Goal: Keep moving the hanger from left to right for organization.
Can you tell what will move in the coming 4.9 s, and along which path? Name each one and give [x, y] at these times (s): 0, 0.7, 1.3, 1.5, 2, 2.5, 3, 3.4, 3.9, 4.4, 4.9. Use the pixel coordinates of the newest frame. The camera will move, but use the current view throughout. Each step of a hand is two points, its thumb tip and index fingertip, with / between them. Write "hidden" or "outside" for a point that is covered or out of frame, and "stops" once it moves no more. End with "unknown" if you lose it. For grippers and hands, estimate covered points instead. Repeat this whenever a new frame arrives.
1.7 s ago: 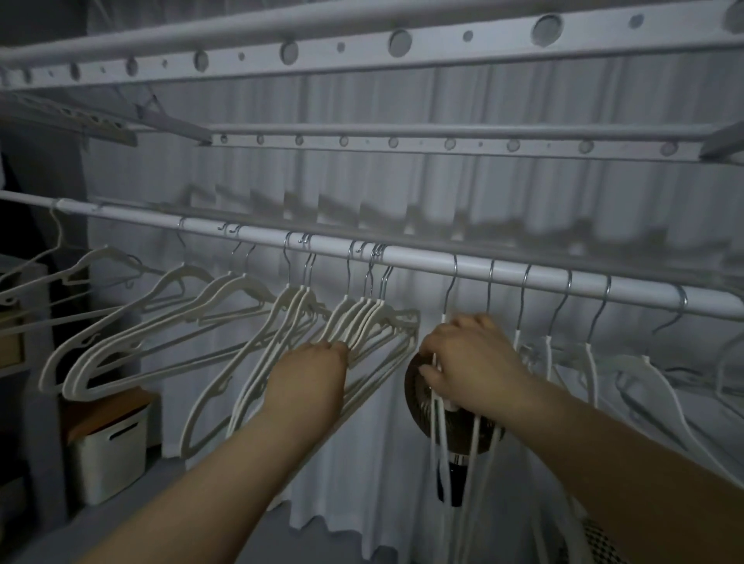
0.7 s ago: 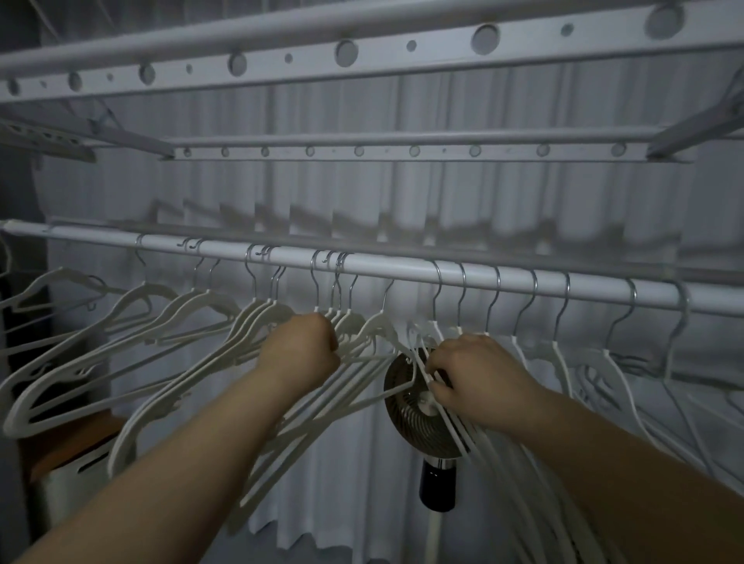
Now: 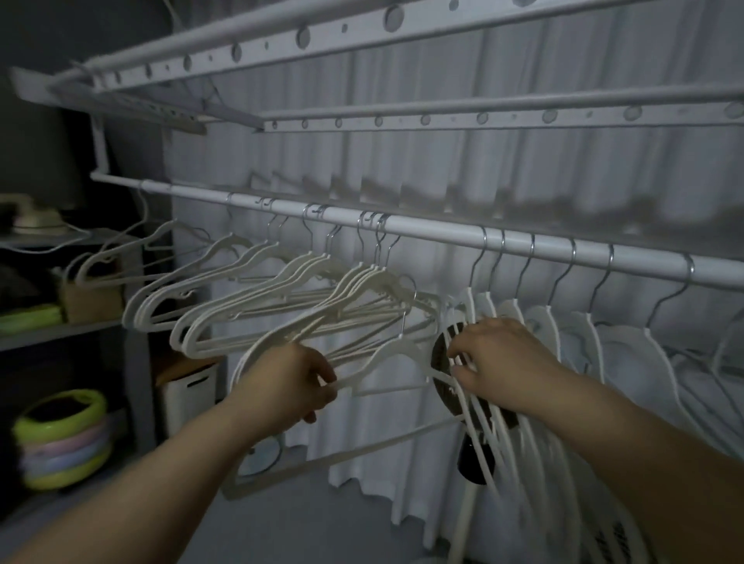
white hanger with metal hook: [372, 401] outside outside outside outside [323, 373] [364, 311] [389, 322] [378, 337] [375, 328] [375, 328]
white hanger with metal hook: hidden hidden hidden hidden hidden hidden hidden hidden [361, 287] [360, 296] [375, 310]
bunch of white hangers: [506, 384] [491, 418] [491, 418] [491, 418] [491, 418] [492, 375] [496, 353] [496, 353] [463, 351] [462, 357] [466, 351]
left hand: [339, 386]/[339, 380] outside outside outside outside [300, 399]/[331, 380] [363, 325]/[378, 306] [394, 328]/[404, 316] [385, 312]/[395, 313] [327, 307]/[333, 299] [346, 294]/[353, 295]
right hand: [439, 355]/[430, 337] [165, 498]/[176, 538] outside [148, 542]/outside [272, 412]/[254, 449] [436, 308]/[432, 271] [467, 267]/[468, 215] [478, 310]/[480, 253] [456, 282]/[461, 244] [461, 287]/[464, 244] [467, 291]/[469, 247]

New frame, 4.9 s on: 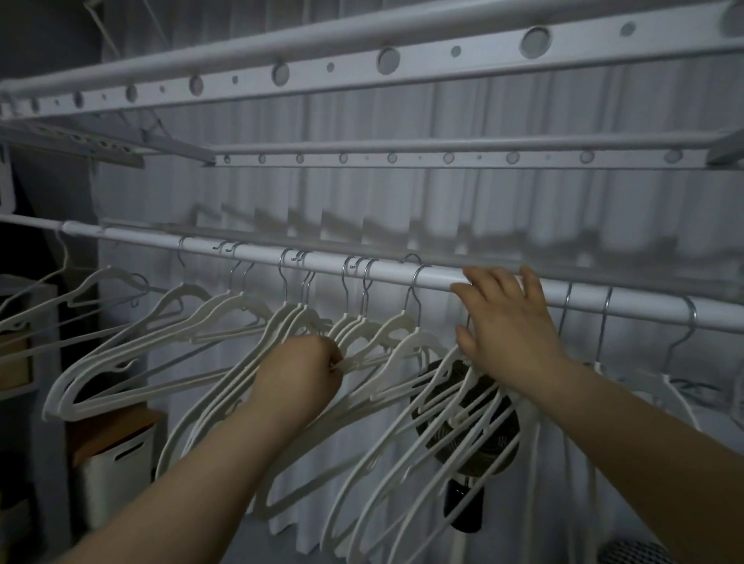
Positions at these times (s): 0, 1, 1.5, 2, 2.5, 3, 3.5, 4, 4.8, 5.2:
white hanger with metal hook: [366, 372] outside outside hidden outside [237, 477] [330, 397] [318, 379] stops
bunch of white hangers: [482, 419] [431, 524] [431, 524] [431, 524] [431, 524] [454, 430] [456, 396] [425, 392] [431, 402] [432, 402]
left hand: [332, 356]/[338, 355] [36, 554]/[49, 549] outside outside outside [254, 436]/[263, 455] [350, 351]/[351, 355] [346, 329]/[353, 326] [296, 357]/[290, 363] [295, 337]/[289, 351]
right hand: [463, 341]/[462, 294] [267, 431]/[298, 425] outside outside [158, 480]/[165, 499] [400, 322]/[408, 267] [404, 313]/[404, 262] [379, 297]/[382, 252] [403, 320]/[403, 279] [404, 320]/[403, 279]

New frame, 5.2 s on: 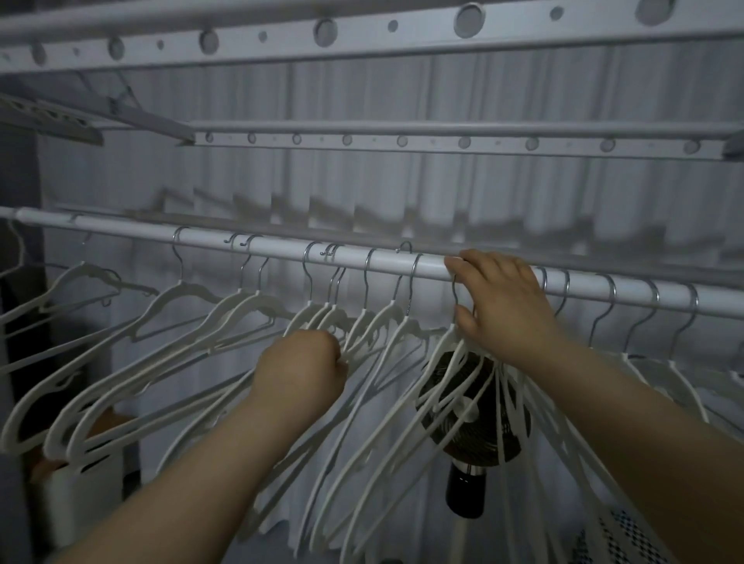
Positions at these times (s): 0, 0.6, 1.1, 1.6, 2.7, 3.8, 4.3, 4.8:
white hanger with metal hook: [374, 390] [374, 390] [374, 390] [374, 390] [374, 390] [381, 404] [441, 433] [446, 391]
white hanger with metal hook: [355, 366] [330, 450] outside hidden hidden outside outside [329, 421]
bunch of white hangers: [494, 407] [504, 424] [542, 428] [542, 428] [542, 428] [542, 428] [481, 431] [490, 414]
left hand: [341, 343]/[334, 358] [325, 411]/[307, 418] outside unknown
right hand: [461, 321]/[454, 275] [444, 336]/[436, 300] [263, 462]/[256, 387] unknown

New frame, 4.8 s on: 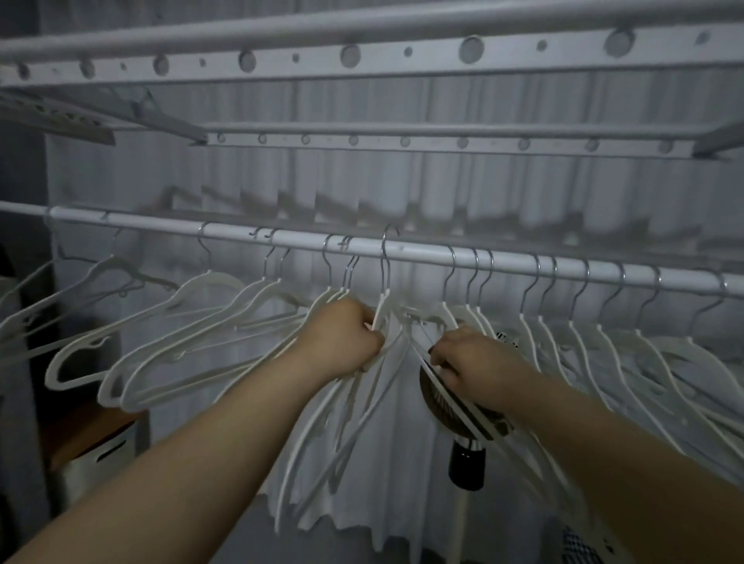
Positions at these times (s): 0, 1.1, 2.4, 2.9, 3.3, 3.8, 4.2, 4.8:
white hanger with metal hook: hidden [331, 353] [321, 387] [228, 434] [237, 477] [266, 484] [265, 508] outside
white hanger with metal hook: hidden hidden [327, 324] [236, 268] [236, 293] [244, 310] [229, 313] [255, 341]
bunch of white hangers: [488, 378] [448, 365] [454, 367] [427, 377] stops
left hand: [376, 339]/[382, 349] [342, 355]/[335, 319] [311, 361]/[314, 371] [192, 398]/[189, 431] [203, 434]/[210, 443] [225, 445]/[229, 457] [220, 469]/[223, 480] [82, 519]/[103, 521]
right hand: [434, 358]/[419, 345] [385, 284]/[380, 243] [413, 307]/[403, 274] [297, 347]/[297, 325] [279, 325]/[293, 261] [308, 302]/[308, 270] [310, 344]/[302, 344] [316, 339]/[328, 317]

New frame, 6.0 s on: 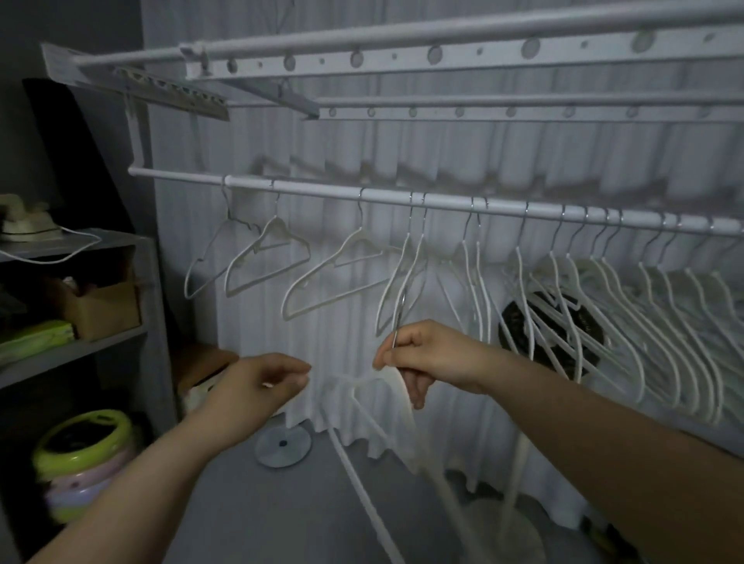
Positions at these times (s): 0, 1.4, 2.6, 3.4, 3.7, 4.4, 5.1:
white hanger with metal hook: [395, 442] [475, 402] [515, 349] [534, 306] [533, 296] stops
white hanger with metal hook: [480, 291] [480, 291] [480, 291] [480, 291] [490, 289] [485, 280] [447, 327]
bunch of white hangers: [593, 326] [603, 308] [631, 315] [621, 296] [607, 293] [589, 293] [597, 311]
left hand: [308, 373]/[318, 366] [486, 383]/[505, 381] [519, 312]/[517, 325] [529, 263]/[528, 280] [501, 291]/[475, 263] [465, 261]/[457, 259] [397, 317]/[399, 308]
right hand: [377, 358]/[372, 367] [540, 306]/[542, 293] [594, 311]/[588, 289] [568, 265]/[554, 243] [551, 243]/[543, 228] [531, 218]/[525, 195] [466, 276]/[460, 276]

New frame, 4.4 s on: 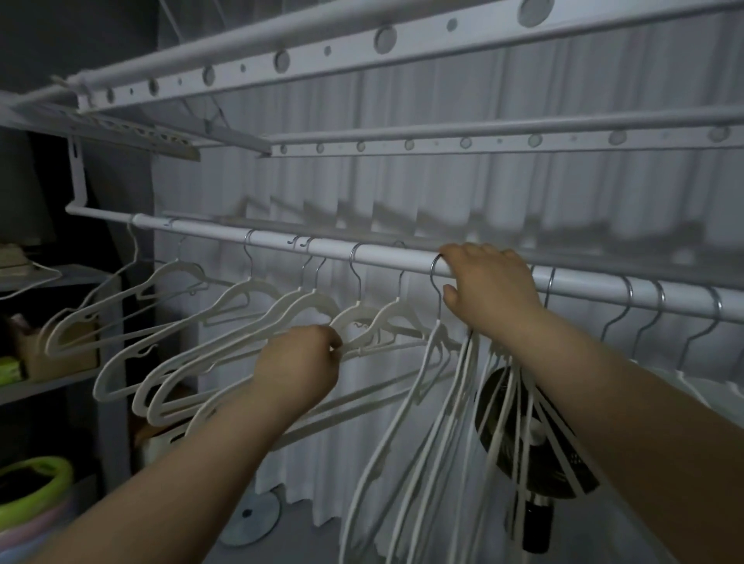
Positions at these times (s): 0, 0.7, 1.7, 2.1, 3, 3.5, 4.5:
white hanger with metal hook: [360, 366] [210, 465] outside outside [322, 394] [347, 392] [310, 366]
bunch of white hangers: [494, 413] [467, 469] [467, 469] [467, 469] [508, 434] [480, 395] [401, 374]
left hand: [338, 334]/[340, 330] [150, 434]/[176, 414] outside outside [333, 366]/[349, 337] [376, 356]/[371, 339] [256, 320]/[257, 329]
right hand: [439, 276]/[436, 242] [303, 364]/[314, 359] outside [93, 511]/outside [446, 311]/[443, 254] [418, 290]/[418, 239] [370, 276]/[370, 232]

